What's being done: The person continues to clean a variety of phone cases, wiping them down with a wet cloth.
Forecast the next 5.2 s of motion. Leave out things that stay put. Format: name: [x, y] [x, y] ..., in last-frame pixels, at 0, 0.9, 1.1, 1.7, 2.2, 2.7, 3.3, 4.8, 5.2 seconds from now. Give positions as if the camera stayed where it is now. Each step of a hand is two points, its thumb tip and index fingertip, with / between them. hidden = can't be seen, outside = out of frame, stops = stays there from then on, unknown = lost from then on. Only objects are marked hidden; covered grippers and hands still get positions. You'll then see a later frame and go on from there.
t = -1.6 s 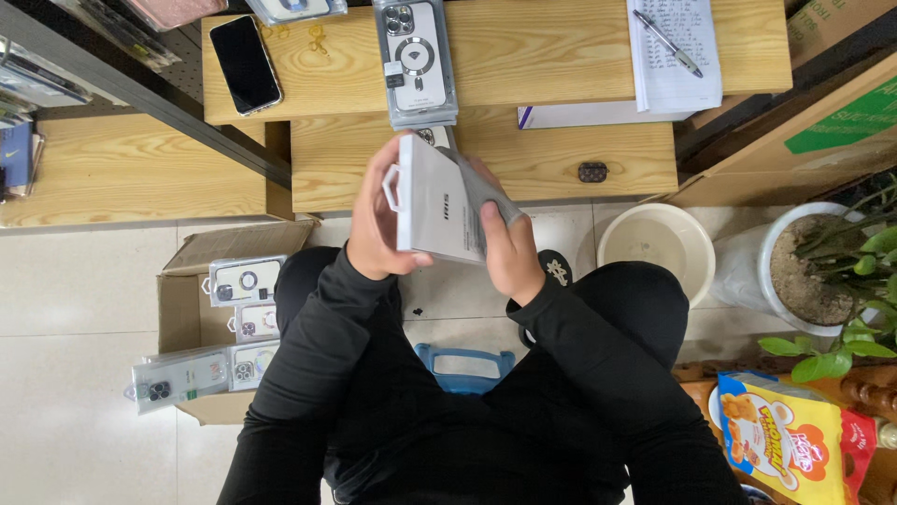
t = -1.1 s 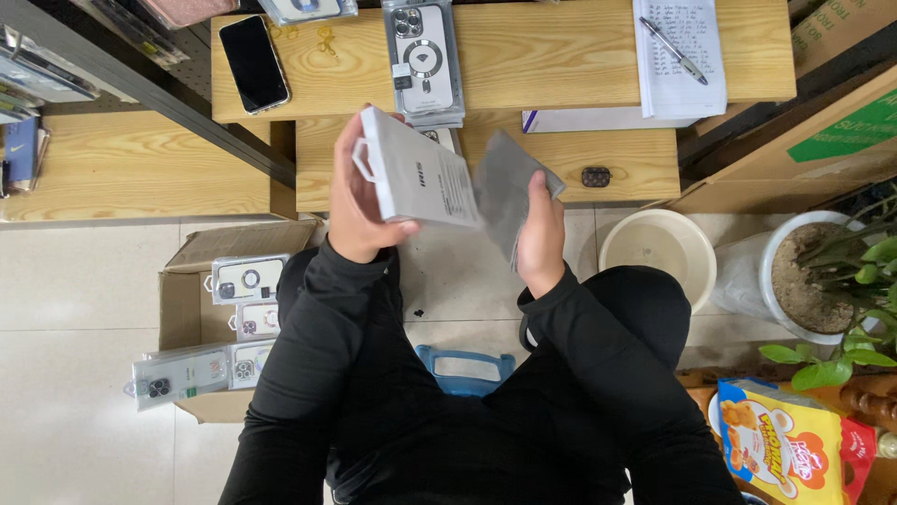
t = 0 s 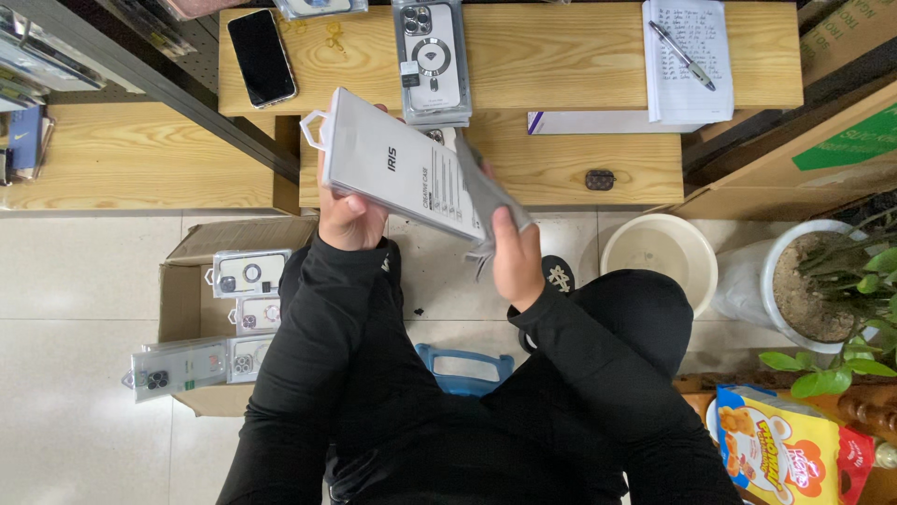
gray cleaning cloth: [498, 208] [520, 194] [508, 218] [507, 206] [509, 207] [533, 221] [538, 212] [492, 220] [495, 232]
packaged black-trim phone case: [406, 168] [436, 199] [454, 188] [480, 221] [481, 220] [465, 243] [458, 211] [408, 189] [401, 176]
left hand: [366, 205]/[338, 117] [417, 231]/[393, 132] [474, 245]/[427, 133] [498, 271]/[480, 171] [487, 267]/[482, 171] [473, 300]/[486, 188] [484, 275]/[459, 154] [452, 207]/[423, 156] [446, 194]/[409, 128]
right hand: [501, 211]/[479, 178] [558, 202]/[543, 189] [525, 225]/[482, 168] [522, 226]/[502, 172] [526, 230]/[501, 179] [591, 249]/[517, 192] [592, 213]/[543, 180] [496, 235]/[487, 191] [527, 235]/[519, 205]

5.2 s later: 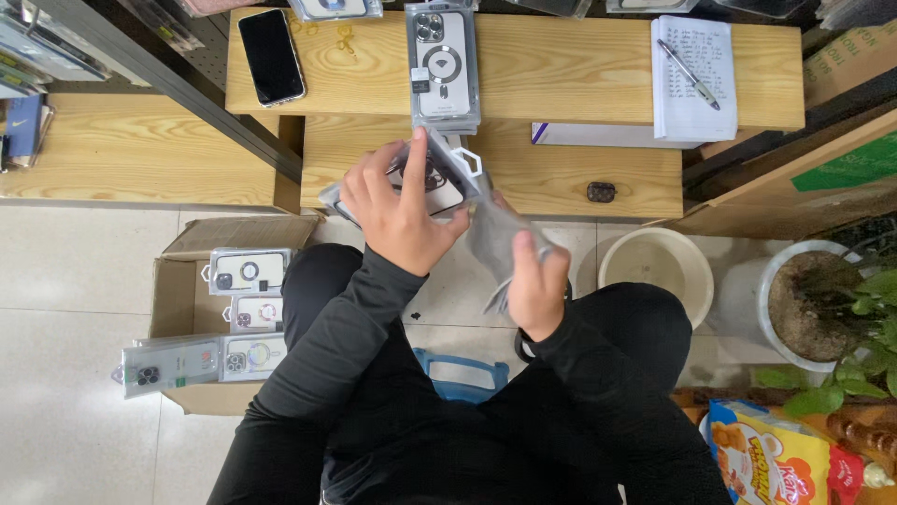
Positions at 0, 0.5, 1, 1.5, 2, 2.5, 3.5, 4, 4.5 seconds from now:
gray cleaning cloth: [499, 241] [507, 190] [505, 188] [499, 245] [536, 222] [543, 203] [445, 259] [469, 292] [561, 197]
packaged black-trim phone case: [409, 182] [424, 214] [425, 218] [412, 189] [451, 194] [498, 248] [429, 191] [381, 153] [432, 84]
left hand: [452, 201]/[421, 135] [476, 248]/[474, 160] [484, 248]/[475, 167] [462, 222]/[420, 136] [488, 240]/[442, 149] [515, 302]/[514, 203] [368, 152]/[441, 131] [341, 114]/[357, 105] [470, 38]/[403, 26]
right hand: [531, 246]/[524, 215] [496, 242]/[487, 201] [487, 238]/[484, 191] [515, 243]/[484, 218] [579, 221]/[553, 205] [572, 219]/[528, 179] [417, 333]/[386, 285] [494, 272]/[461, 260] [625, 180]/[617, 213]

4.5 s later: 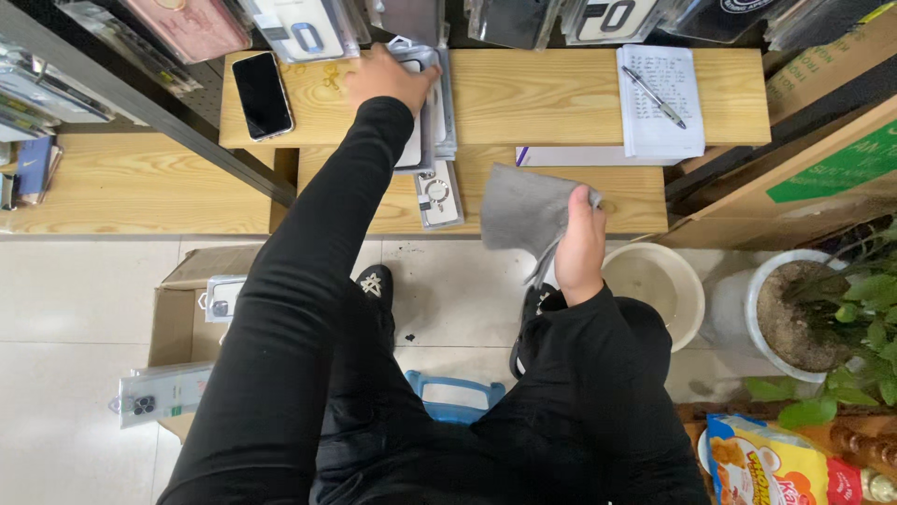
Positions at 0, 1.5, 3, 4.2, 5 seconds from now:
gray cleaning cloth: [530, 213] [582, 197] [567, 208] [526, 194] [459, 200]
packaged black-trim phone case: [409, 112] [417, 91] stops
packaged silver-trim phone case: [439, 191] [436, 175] [482, 208] [328, 282] [346, 289]
white plastic hang tab: hidden hidden [551, 104] [442, 151] hidden
left hand: [442, 69]/[380, 61] [480, 218]/[429, 179] [314, 140]/[268, 87] [428, 200]/[448, 152] [450, 216]/[476, 190]
right hand: [588, 195]/[584, 226] [644, 166]/[620, 154] [536, 191]/[536, 195] [544, 211]/[540, 191] [449, 272]/[455, 201]

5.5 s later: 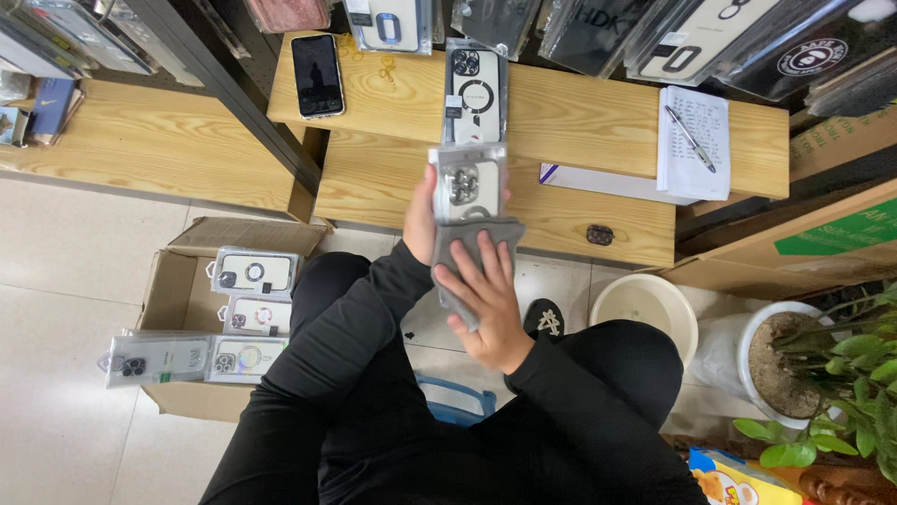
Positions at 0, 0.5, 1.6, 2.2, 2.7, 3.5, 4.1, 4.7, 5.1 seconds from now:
gray cleaning cloth: [474, 264] [523, 254] [559, 238] [526, 268] [559, 246] [561, 235] [542, 221] [526, 226] [540, 255]
packaged silver-trim phone case: [469, 203] [471, 192] [519, 243] [479, 204] [508, 258] [515, 262] [455, 232] [451, 229] [470, 202]
white plastic hang tab: hidden hidden [547, 246] [499, 201] [535, 254] [543, 267] hidden hidden [502, 186]
left hand: [427, 170]/[482, 165] [487, 202]/[453, 128] [524, 288]/[531, 208] [497, 244]/[478, 158] [516, 300]/[525, 219] [519, 320]/[540, 224] [509, 268]/[515, 190] [512, 258]/[496, 180] [501, 236]/[465, 151]
right hand: [450, 326]/[435, 273] [555, 255]/[553, 244] [576, 247]/[550, 202] [546, 255]/[519, 223] [591, 262]/[550, 212] [601, 254]/[579, 223] [539, 269]/[525, 215] [524, 271]/[507, 223] [583, 238]/[570, 221]

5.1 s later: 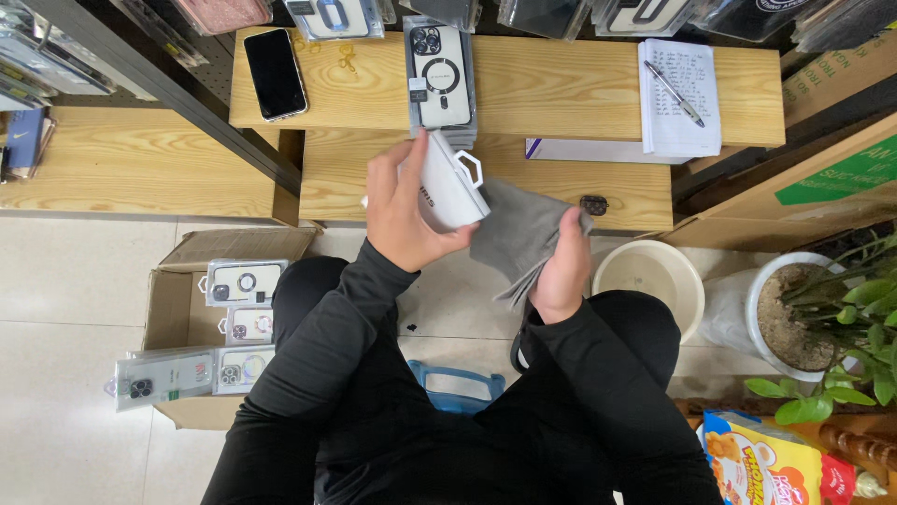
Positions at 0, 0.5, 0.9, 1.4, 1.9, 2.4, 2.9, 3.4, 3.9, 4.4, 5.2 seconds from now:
gray cleaning cloth: [521, 236] [533, 231] [539, 222] [500, 227] [500, 222] [503, 199] [466, 239] [428, 292] [532, 222] [538, 228] [562, 118]
packaged silver-trim phone case: [437, 189] [474, 205] [484, 220] [445, 187] [434, 171] [469, 261] [462, 240] [401, 195] [429, 228] [460, 255] [459, 219]
white plastic hang tab: [469, 168] [501, 198] [514, 216] [470, 169] [450, 146] [459, 150] [468, 154] [377, 104] [435, 148] [488, 191] [490, 185]
left hand: [476, 221]/[424, 137] [501, 243]/[468, 159] [513, 260]/[487, 179] [479, 216]/[426, 141] [464, 202]/[407, 128] [467, 209]/[496, 191] [414, 183]/[475, 180] [327, 149]/[420, 132] [370, 169]/[460, 162] [428, 218]/[495, 199] [489, 249]/[466, 182]
right hand: [562, 214]/[551, 196] [547, 228]/[517, 188] [547, 224]/[519, 182] [501, 251]/[484, 212] [504, 232]/[486, 203] [499, 254]/[502, 179] [430, 298]/[415, 245] [420, 355]/[388, 314] [572, 221]/[554, 193] [552, 233]/[530, 192] [583, 120]/[587, 132]

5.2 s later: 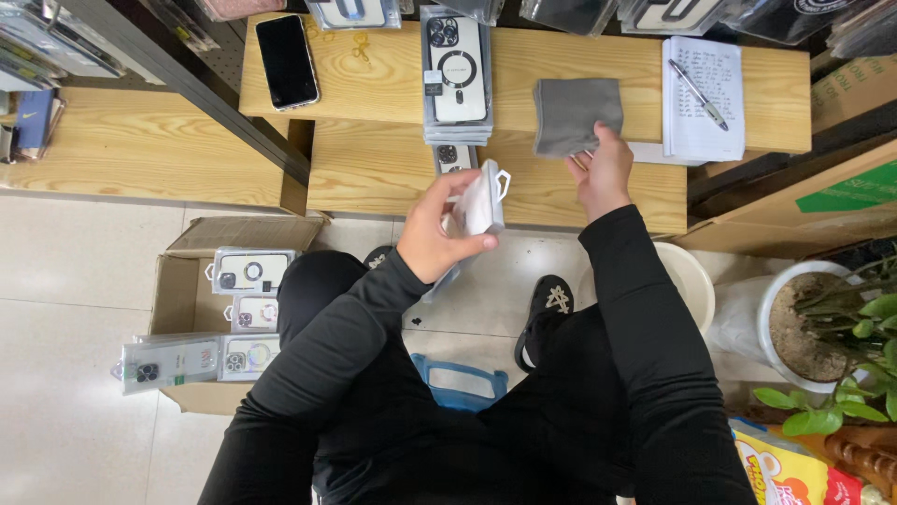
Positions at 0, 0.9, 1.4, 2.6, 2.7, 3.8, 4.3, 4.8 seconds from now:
packaged silver-trim phone case: [469, 217] [420, 216] [443, 201] [454, 233] [452, 231] [448, 216] [386, 120] [411, 130]
white plastic hang tab: [503, 184] [493, 177] [494, 173] [473, 233] [471, 237] [455, 321] stops
left hand: [499, 249]/[477, 179] [476, 217]/[482, 167] [495, 216]/[461, 156] [505, 264]/[435, 227] [502, 268]/[434, 231] [504, 275]/[436, 260] [432, 138]/[345, 72] [448, 160]/[374, 84]
right hand: [600, 118]/[602, 130] [490, 217]/[490, 192] [515, 199]/[507, 206] [477, 272]/[488, 263] [474, 276]/[483, 273] [491, 310]/[501, 290] [555, 117]/[551, 114] [438, 284]/[433, 283]

